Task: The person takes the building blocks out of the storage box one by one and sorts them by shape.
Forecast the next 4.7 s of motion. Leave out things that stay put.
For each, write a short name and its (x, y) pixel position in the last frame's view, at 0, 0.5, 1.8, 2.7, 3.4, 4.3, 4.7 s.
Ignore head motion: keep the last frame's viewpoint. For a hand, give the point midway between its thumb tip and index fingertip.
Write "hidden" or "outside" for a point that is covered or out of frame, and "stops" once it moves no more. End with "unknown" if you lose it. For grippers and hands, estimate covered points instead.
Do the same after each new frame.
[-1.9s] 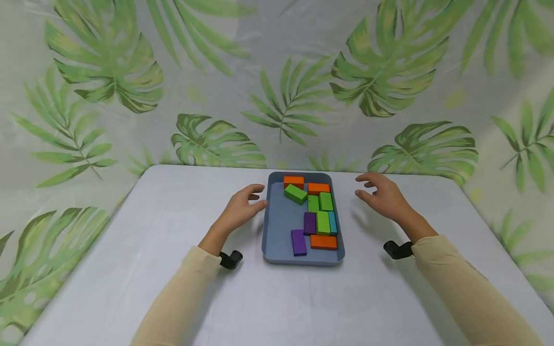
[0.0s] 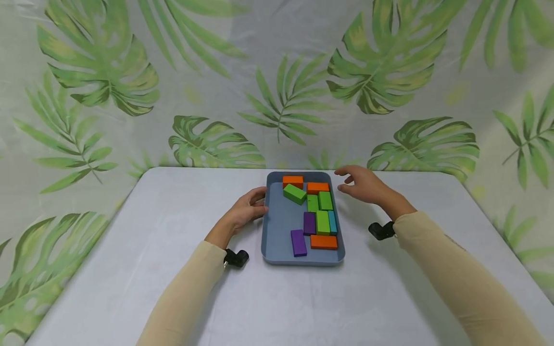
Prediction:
thick green block: (295, 194) (295, 194) (291, 196) (288, 199) (305, 188) (354, 175) (362, 177)
right hand: (339, 180) (310, 181) (290, 197) (289, 198) (305, 186) (355, 175) (361, 177)

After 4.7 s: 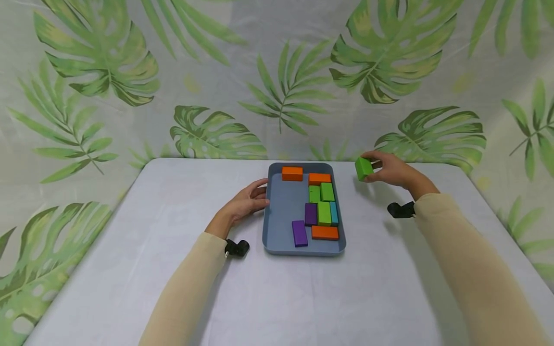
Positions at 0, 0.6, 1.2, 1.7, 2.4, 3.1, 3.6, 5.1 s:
thick green block: (364, 169) (360, 177) (351, 179) stops
right hand: (364, 169) (361, 175) (352, 179) (348, 181) (347, 178) (333, 166) (308, 167) (291, 177)

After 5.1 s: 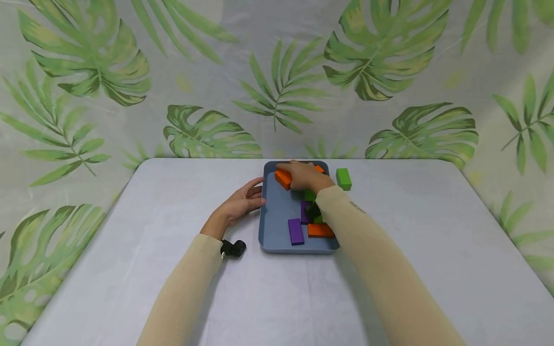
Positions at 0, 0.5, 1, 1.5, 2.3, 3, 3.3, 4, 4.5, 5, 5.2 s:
thick orange block: (283, 179) (284, 178) (283, 173) (285, 167) (308, 161) (346, 160) (359, 162) (356, 175) (355, 177) stops
right hand: (286, 176) (287, 177) (286, 173) (289, 166) (310, 162) (347, 161) (359, 162) (357, 173) stops

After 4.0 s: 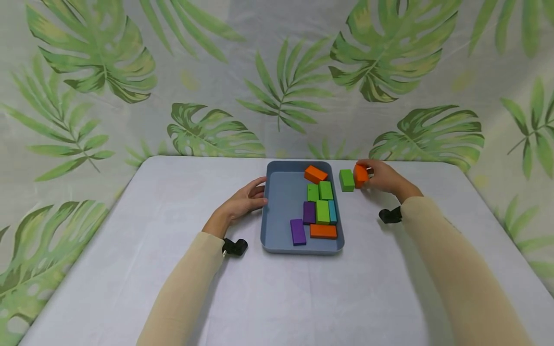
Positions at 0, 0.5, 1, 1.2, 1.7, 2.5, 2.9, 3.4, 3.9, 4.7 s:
right hand: (360, 175) (359, 178) (358, 178) (359, 178) (357, 178) (342, 159) (323, 164) (313, 172) (315, 175) (314, 176)

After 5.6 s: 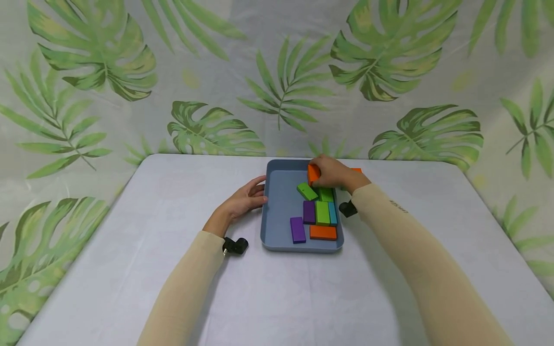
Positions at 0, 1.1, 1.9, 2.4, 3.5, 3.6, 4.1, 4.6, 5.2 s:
thick orange block: (313, 174) (333, 160) (368, 154) (372, 165) (370, 177) (369, 177) (368, 178) (368, 178) hidden
right hand: (314, 175) (333, 161) (367, 155) (372, 166) (369, 176) (368, 177) (368, 177) (367, 174) (345, 171)

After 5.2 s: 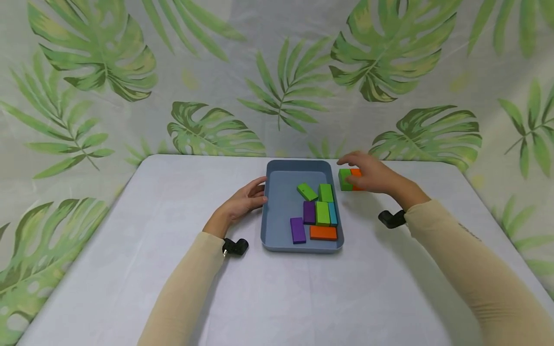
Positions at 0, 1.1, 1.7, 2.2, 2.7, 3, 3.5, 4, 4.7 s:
thick green block: (322, 213) (321, 212) (322, 213) (319, 205) (320, 203) (324, 198) (328, 194) (339, 189) (372, 178)
right hand: (345, 172) (321, 210) (321, 215) (318, 204) (319, 201) (322, 196) (327, 193) (339, 188) (371, 177)

